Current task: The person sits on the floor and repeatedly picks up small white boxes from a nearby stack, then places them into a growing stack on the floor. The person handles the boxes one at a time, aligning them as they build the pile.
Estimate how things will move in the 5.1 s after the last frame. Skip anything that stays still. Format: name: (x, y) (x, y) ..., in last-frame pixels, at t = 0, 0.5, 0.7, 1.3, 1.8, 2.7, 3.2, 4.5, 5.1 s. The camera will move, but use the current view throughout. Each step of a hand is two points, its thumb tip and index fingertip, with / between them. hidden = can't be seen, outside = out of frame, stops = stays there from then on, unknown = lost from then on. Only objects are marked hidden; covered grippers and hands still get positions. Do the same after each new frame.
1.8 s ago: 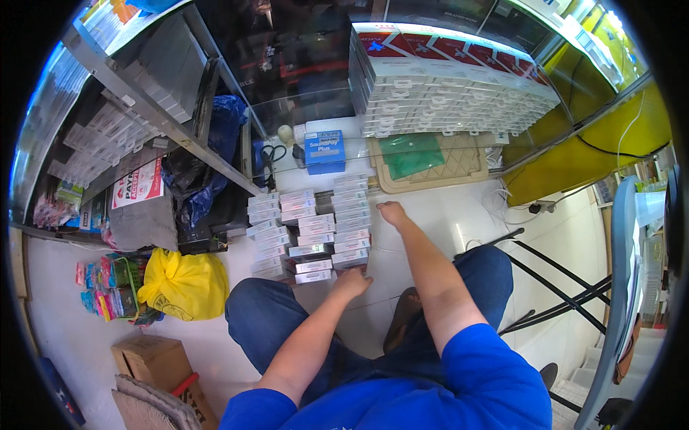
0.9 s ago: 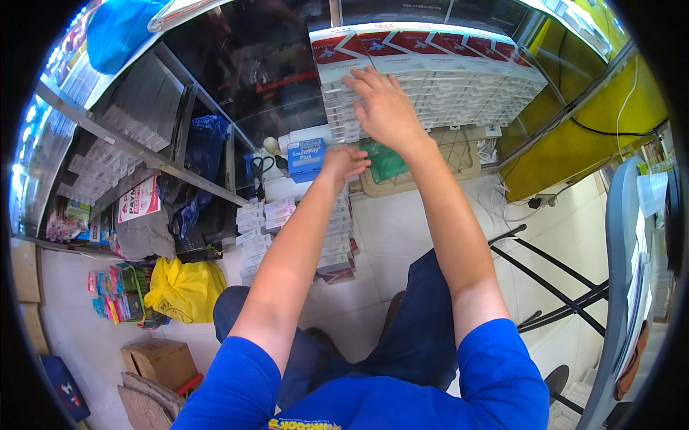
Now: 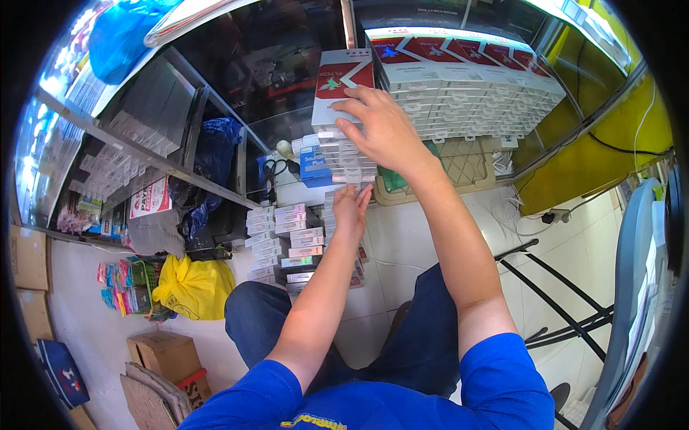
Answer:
stack of white and red boxes: (346, 120) (341, 138) (333, 150) (383, 226) (404, 257) (395, 236) (395, 236) (388, 240) (388, 240)
stack of white and red boxes: (403, 84) (403, 84) (403, 84) (403, 84) (403, 84) (403, 84) (403, 84) (402, 89) (381, 88)
left hand: (348, 184)/(352, 185) (315, 193)/(332, 179) (304, 200)/(326, 184) (317, 191)/(341, 193) (407, 229)/(398, 211) (399, 296)/(393, 281) (396, 298)/(391, 281) (400, 146)/(400, 146) (379, 148)/(382, 148)
right hand: (341, 121)/(340, 105) (335, 134)/(328, 102) (320, 161)/(318, 128) (418, 219)/(427, 196) (443, 281)/(431, 269) (421, 212)/(414, 216) (411, 214)/(397, 215) (423, 151)/(424, 143) (434, 157)/(433, 154)

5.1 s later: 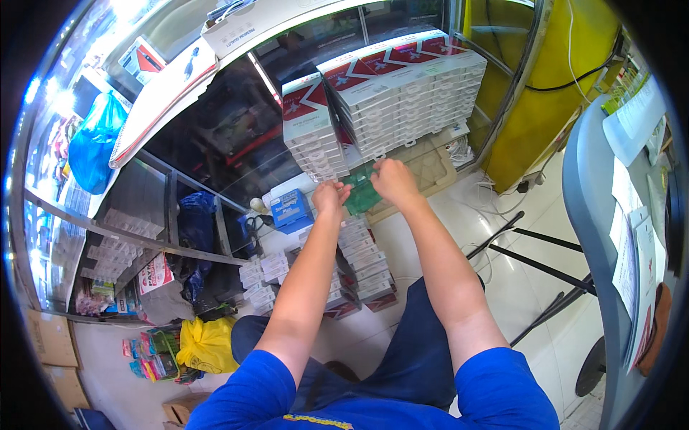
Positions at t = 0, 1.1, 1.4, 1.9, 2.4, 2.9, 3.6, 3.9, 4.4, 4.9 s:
stack of white and red boxes: (313, 129) (326, 125) (326, 125) (310, 133) (302, 164) (289, 186) (277, 202) (282, 211) (281, 215) (287, 209)
left hand: (333, 181)/(336, 180) (318, 172)/(315, 166) (319, 174)/(315, 166) (308, 182)/(310, 174) (298, 218)/(306, 218) (291, 237)/(313, 229) (257, 242)/(288, 228) (263, 243)/(295, 231) stops
right hand: (377, 175)/(377, 172) (357, 172)/(365, 159) (362, 174)/(364, 161) (346, 182)/(342, 162) (341, 151)/(340, 144) (278, 165)/(279, 145) (273, 152)/(287, 131) (268, 157)/(282, 137) (262, 165)/(275, 144) (275, 149)/(287, 132)

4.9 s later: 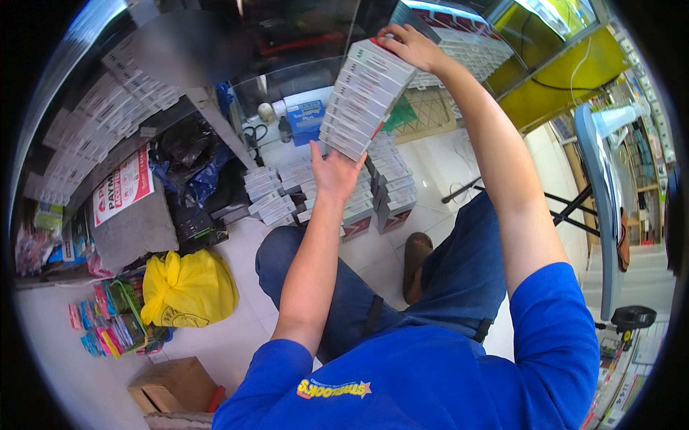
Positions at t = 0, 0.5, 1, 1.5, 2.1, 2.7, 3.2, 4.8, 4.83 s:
stack of white and red boxes: (364, 99) (362, 107) (360, 109) (467, 151) (461, 177) (471, 141) (447, 163) (418, 166) (418, 166)
left hand: (309, 139)/(347, 130) (313, 142)/(342, 130) (321, 139)/(342, 131) (416, 173)/(429, 172) (422, 195)/(430, 196) (427, 123)/(419, 132) (432, 132)/(415, 134) (413, 226)/(402, 220) (413, 227)/(403, 219)
right hand: (380, 41)/(380, 34) (360, 49)/(358, 43) (352, 56)/(346, 42) (467, 99)/(449, 89) (460, 130)/(443, 127) (507, 133)/(490, 128) (474, 179)/(461, 178) (430, 153)/(424, 157) (432, 146)/(427, 149)

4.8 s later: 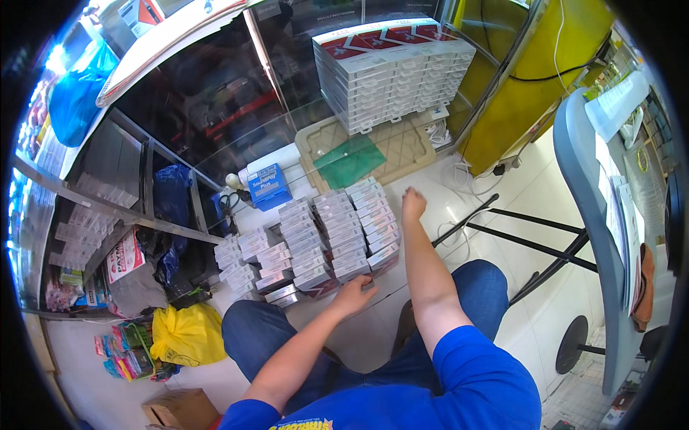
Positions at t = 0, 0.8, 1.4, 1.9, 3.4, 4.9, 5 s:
stack of white and red boxes: (356, 86) (350, 90) (341, 106) (337, 110) (310, 152) (307, 158) (311, 159)
left hand: (376, 287)/(369, 278) (349, 277)/(343, 260) (342, 221)/(340, 219) (342, 158)/(345, 159) (334, 192)/(340, 195) (302, 192)/(331, 190) (306, 190)/(335, 191)
right hand: (407, 187)/(404, 191) (362, 141)/(360, 147) (390, 147)/(390, 148) (375, 142)/(376, 122) (345, 128)/(339, 91) (332, 126)/(325, 106) (328, 130)/(324, 118)

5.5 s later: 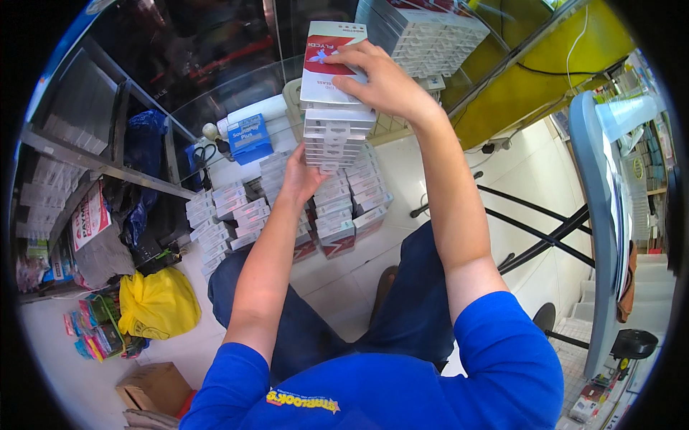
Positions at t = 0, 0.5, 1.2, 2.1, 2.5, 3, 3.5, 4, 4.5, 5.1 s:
stack of white and red boxes: (335, 99) (338, 110) (412, 157) (436, 147) (438, 150) (398, 172) stops
stack of white and red boxes: (407, 41) (407, 41) (407, 41) (407, 41) (407, 41) (407, 41) (407, 41) (399, 29) (368, 42) (357, 48)
left hand: (303, 143)/(323, 138) (308, 141)/(329, 140) (375, 173)/(396, 180) (378, 144)/(393, 154) (425, 112)/(407, 122) (387, 150)/(378, 135) (319, 206)/(310, 187) (309, 202)/(297, 182) (305, 195)/(294, 176) (342, 130)/(340, 128)
right hand: (338, 82)/(330, 61) (344, 81)/(335, 58) (422, 103)/(402, 90) (482, 112)/(470, 101) (479, 160)/(476, 167) (416, 183)/(414, 194) (412, 151)/(408, 158) (393, 81)/(391, 85) (357, 102)/(357, 106) (374, 28)/(374, 20)

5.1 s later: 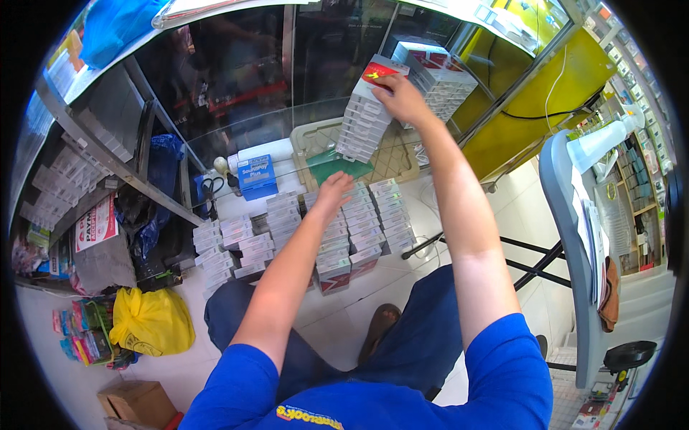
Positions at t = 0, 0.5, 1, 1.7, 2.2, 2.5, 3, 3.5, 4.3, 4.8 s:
stack of white and red boxes: (367, 112) (386, 113) (393, 136) (431, 162) (495, 205) (460, 207) (442, 202) (438, 199) (425, 187) (425, 187)
stack of white and red boxes: (437, 86) (437, 86) (437, 86) (437, 86) (437, 86) (437, 86) (437, 86) (437, 86) (435, 92) (413, 98)
left hand: (343, 176)/(341, 174) (344, 159)/(346, 160) (332, 187)/(338, 187) (348, 171)/(365, 175) (427, 221)/(448, 230) (414, 231)/(433, 237) (412, 237)/(420, 243) (411, 242)/(411, 249) (328, 264)/(321, 252) (330, 256)/(323, 240)
right hand: (377, 86)/(378, 78) (371, 96)/(372, 84) (365, 130)/(369, 110) (399, 139)/(402, 123) (461, 170)/(459, 172) (429, 170)/(429, 174) (419, 176)/(415, 178) (424, 175)/(422, 181) (415, 129)/(410, 133) (388, 147)/(387, 154)

